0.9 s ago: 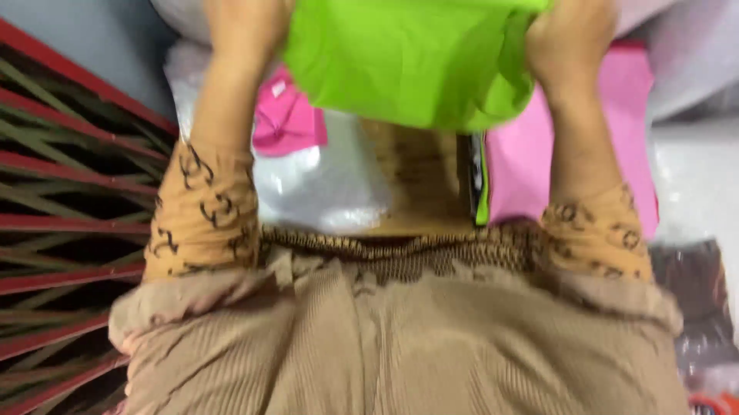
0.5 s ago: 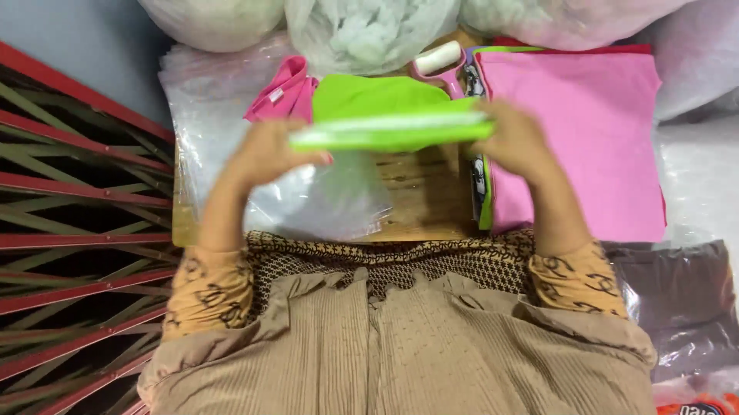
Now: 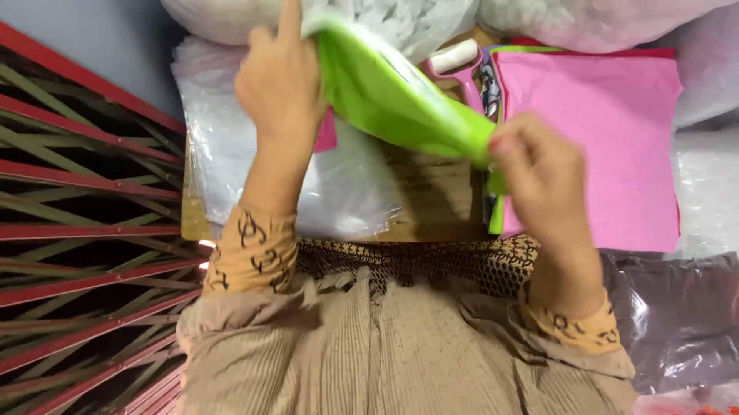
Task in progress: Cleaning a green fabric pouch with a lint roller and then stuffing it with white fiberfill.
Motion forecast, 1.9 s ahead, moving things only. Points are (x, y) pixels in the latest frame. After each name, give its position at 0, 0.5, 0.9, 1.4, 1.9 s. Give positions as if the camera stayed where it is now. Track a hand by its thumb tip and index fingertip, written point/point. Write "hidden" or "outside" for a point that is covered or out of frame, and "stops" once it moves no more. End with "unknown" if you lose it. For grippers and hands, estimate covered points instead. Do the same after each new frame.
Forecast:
green fabric pouch: (401, 101) (417, 165) (450, 101) (406, 96) (401, 142)
left hand: (303, 45)/(295, 14) (466, 117)/(452, 24) (304, 64)/(313, 55) (282, 125)/(284, 112) (340, 202)/(320, 198)
right hand: (486, 147)/(481, 158) (464, 84)/(439, 31) outside (528, 108)/(527, 101) (478, 188)/(484, 175)

